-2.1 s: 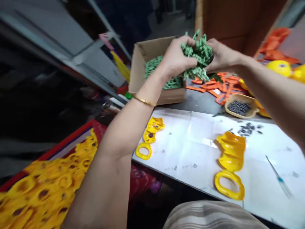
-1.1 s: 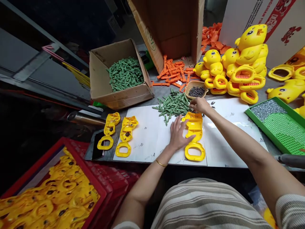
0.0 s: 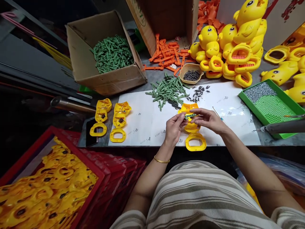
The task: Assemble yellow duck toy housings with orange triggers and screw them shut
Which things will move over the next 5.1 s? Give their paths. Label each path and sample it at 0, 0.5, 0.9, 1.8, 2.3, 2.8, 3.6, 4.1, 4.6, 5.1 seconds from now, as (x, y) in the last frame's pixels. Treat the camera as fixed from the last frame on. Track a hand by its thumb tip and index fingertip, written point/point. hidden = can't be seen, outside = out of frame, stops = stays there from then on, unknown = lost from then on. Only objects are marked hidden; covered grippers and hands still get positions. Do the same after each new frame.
small green plastic lever: (190, 116) (203, 99) (200, 106) (194, 111) (190, 111) stops
left hand: (186, 114)/(187, 114) (202, 137)/(199, 121) (204, 141)/(200, 124) (204, 141)/(201, 125) (203, 139)/(199, 128) (181, 110)/(182, 107) (183, 112)/(182, 110) (182, 113)/(183, 111) (183, 114)/(184, 113) (184, 115)/(185, 113)
right hand: (194, 122)/(189, 113) (200, 101)/(200, 101) (195, 104)/(194, 105) (193, 110)/(191, 110) (186, 105)/(187, 104) (189, 107)/(186, 106) (194, 123)/(190, 111) (195, 123)/(190, 111) (194, 121)/(189, 110) (190, 114)/(188, 111)

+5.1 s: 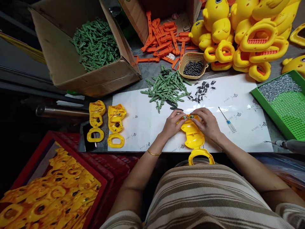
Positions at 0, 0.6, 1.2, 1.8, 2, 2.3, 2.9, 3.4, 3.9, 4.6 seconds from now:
orange plastic trigger: hidden hidden hidden (186, 101) (196, 123) (215, 140) (200, 132) (201, 133) (200, 132) (201, 134)
left hand: (186, 119)/(187, 117) (180, 111)/(180, 106) (159, 49)/(157, 47) (153, 79)/(166, 78) (179, 107)/(190, 104) (181, 120)/(179, 111) (185, 120)/(185, 112) (186, 120)/(185, 113) stops
right hand: (194, 119)/(191, 116) (195, 120)/(194, 112) (204, 119)/(201, 115) (210, 113)/(209, 104) (195, 127)/(189, 116) (209, 136)/(204, 128) (198, 130)/(193, 122) stops

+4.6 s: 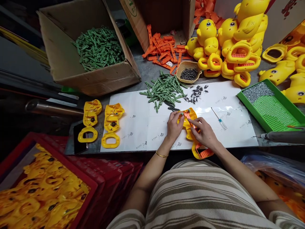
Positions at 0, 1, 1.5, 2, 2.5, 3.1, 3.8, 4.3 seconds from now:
yellow duck housing half: (192, 132) (190, 131) (192, 137) stops
orange plastic trigger: (196, 130) (193, 131) (193, 137) (193, 137) (194, 139) (192, 137) (192, 137) (211, 145)
small green plastic lever: hidden (186, 112) (186, 117) (183, 118) (183, 118) (183, 119) (184, 124) hidden
small green plastic lever: hidden (181, 115) (180, 119) (178, 121) (178, 120) (178, 122) (180, 128) hidden
small black metal spring: hidden hidden hidden (195, 118) (189, 127) (185, 127) (182, 129) (181, 130)
left hand: (183, 116)/(183, 112) (186, 117)/(182, 112) (184, 121)/(176, 112) (183, 124)/(178, 117) (184, 123)/(180, 117) (184, 124)/(179, 118) (183, 130)/(177, 124) (183, 132)/(178, 125)
right hand: (193, 127)/(187, 119) (196, 135)/(195, 132) (194, 103)/(191, 102) (196, 118)/(193, 117) (190, 128)/(189, 126) (188, 127)/(186, 127) (185, 130)/(184, 129) (184, 129)/(182, 129)

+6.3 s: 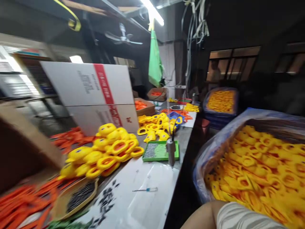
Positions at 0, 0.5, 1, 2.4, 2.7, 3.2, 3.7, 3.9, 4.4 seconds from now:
yellow duck housing half with eye: hidden hidden outside (117, 216) outside outside outside outside outside

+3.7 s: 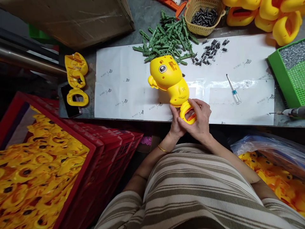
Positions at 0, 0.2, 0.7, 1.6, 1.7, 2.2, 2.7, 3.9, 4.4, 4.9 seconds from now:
yellow duck housing half: (170, 93) (171, 93) (169, 94) (170, 95) (171, 95) (172, 91) (175, 91) stops
yellow duck housing half with eye: (175, 87) (178, 88) (176, 89) (177, 90) (177, 90) (181, 88) stops
right hand: (181, 117)/(189, 100) (182, 116)/(189, 100) (181, 122)/(189, 100) (181, 122)/(187, 102) (181, 122)/(187, 101) (182, 124)/(193, 102) (182, 124)/(190, 103) (179, 124)/(189, 101) (178, 123)/(186, 101) (180, 126)/(186, 101)

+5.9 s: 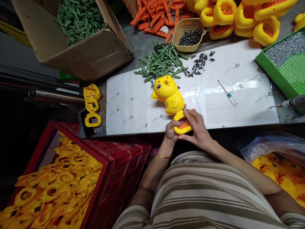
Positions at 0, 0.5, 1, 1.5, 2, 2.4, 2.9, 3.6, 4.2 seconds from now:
yellow duck housing half: (172, 105) (179, 108) (184, 110) (194, 111) (194, 107) (194, 107) (192, 105) stops
yellow duck housing half with eye: (173, 102) (181, 105) (185, 106) (197, 104) (196, 104) (195, 104) (193, 101) (192, 101) (192, 104)
orange plastic trigger: (183, 125) (193, 133) (195, 133) (203, 136) (202, 132) (199, 131) (197, 128) (197, 128) (199, 132)
left hand: (180, 123)/(186, 106) (190, 133)/(196, 116) (191, 121)/(195, 126) (202, 130)/(198, 134) (194, 126)/(199, 132) (190, 121)/(199, 124) (188, 119)/(196, 126) (192, 122)/(197, 126) (192, 125)/(198, 126)
right hand: (179, 135)/(183, 112) (195, 125)/(194, 126) (201, 128)/(204, 134) (207, 128)/(207, 133) (206, 123)/(204, 129) (197, 139)/(196, 133) (198, 136)/(194, 132) (198, 136)/(193, 132) (201, 124)/(199, 127)

